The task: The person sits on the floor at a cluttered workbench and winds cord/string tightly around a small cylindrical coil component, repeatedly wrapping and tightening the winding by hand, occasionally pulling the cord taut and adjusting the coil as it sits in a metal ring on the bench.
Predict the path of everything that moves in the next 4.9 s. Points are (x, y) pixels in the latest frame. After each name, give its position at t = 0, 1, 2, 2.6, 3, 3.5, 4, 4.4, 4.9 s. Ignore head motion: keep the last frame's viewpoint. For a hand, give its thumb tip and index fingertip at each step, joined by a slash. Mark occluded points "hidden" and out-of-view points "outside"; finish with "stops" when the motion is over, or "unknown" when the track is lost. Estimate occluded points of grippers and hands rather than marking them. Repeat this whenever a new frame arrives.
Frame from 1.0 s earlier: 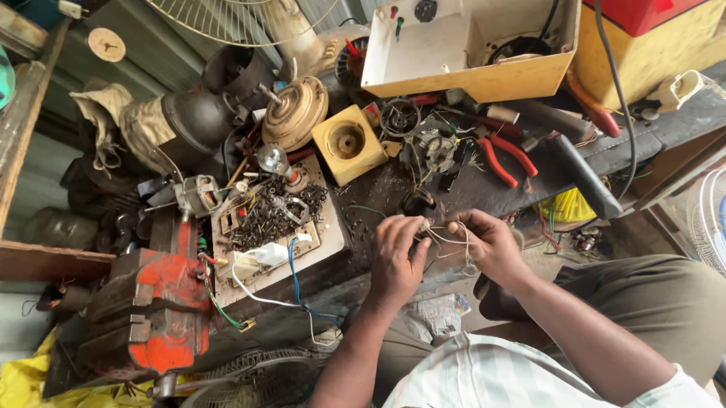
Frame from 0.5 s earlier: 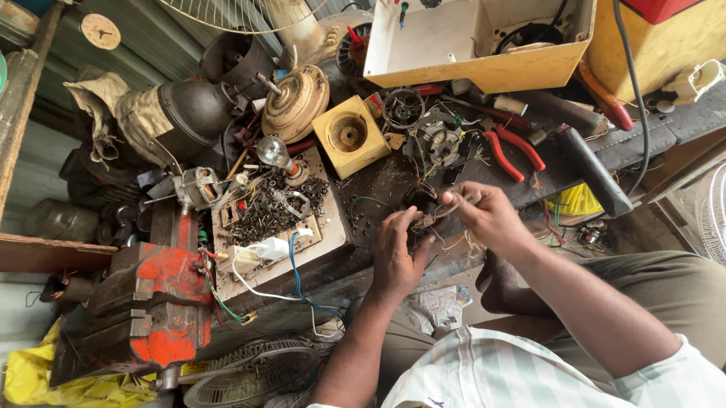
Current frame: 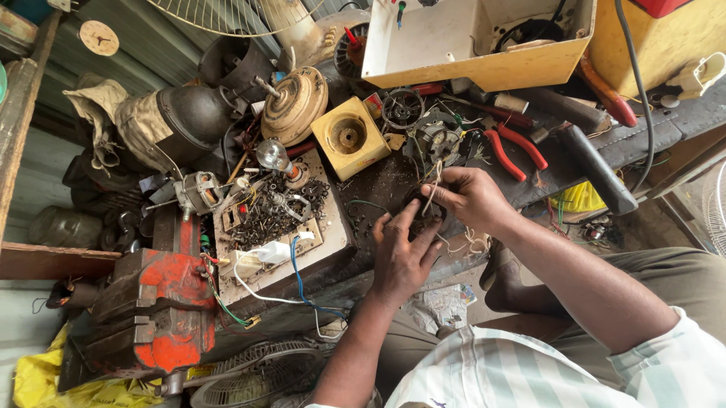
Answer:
thin white cord: (434, 204) (451, 207) (517, 295) (494, 289) (498, 300) (499, 266) (477, 269) (472, 278) (464, 279)
left hand: (440, 244)/(440, 218) (428, 237)/(432, 218) (426, 236)/(422, 217) (428, 235)/(425, 215) (431, 228)/(426, 217) (432, 225)/(427, 215) (429, 223)/(424, 213) (425, 222)/(421, 213) (415, 227)/(412, 218)
right hand: (425, 190)/(428, 194) (442, 253)/(449, 247) (614, 375)/(615, 373) (555, 354)/(564, 349) outside/(635, 407) (550, 305)/(558, 310) (504, 310)/(513, 312) (505, 322)/(510, 321) (504, 325)/(504, 315)

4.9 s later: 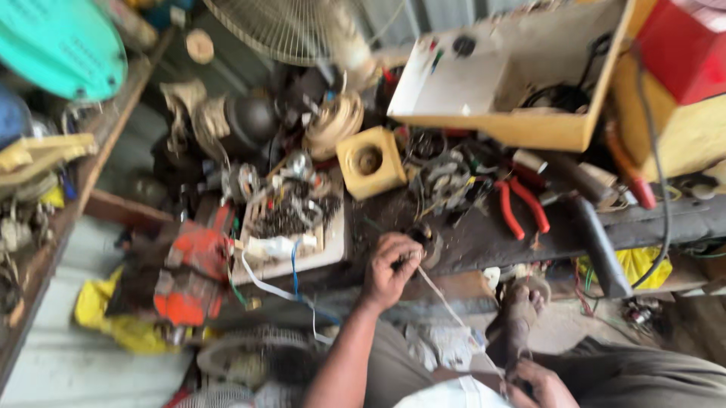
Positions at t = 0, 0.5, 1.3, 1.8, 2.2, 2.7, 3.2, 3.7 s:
thin white cord: (459, 322) (467, 330) (468, 332) (468, 327) (468, 328) (469, 329) (483, 334) (486, 328)
left hand: (418, 258)/(418, 249) (418, 267)/(419, 254) (424, 267)/(420, 255) (423, 264)/(420, 252) (422, 263)/(419, 252) (426, 261)/(422, 250) (439, 272)/(426, 240) (433, 272)/(421, 248)
right hand: (495, 382)/(498, 372) (505, 391)/(510, 381) (509, 394)/(516, 390) (513, 390)/(515, 385) (514, 392)/(512, 380) (514, 399)/(517, 389) (518, 394)/(523, 394) (527, 392)/(531, 390)

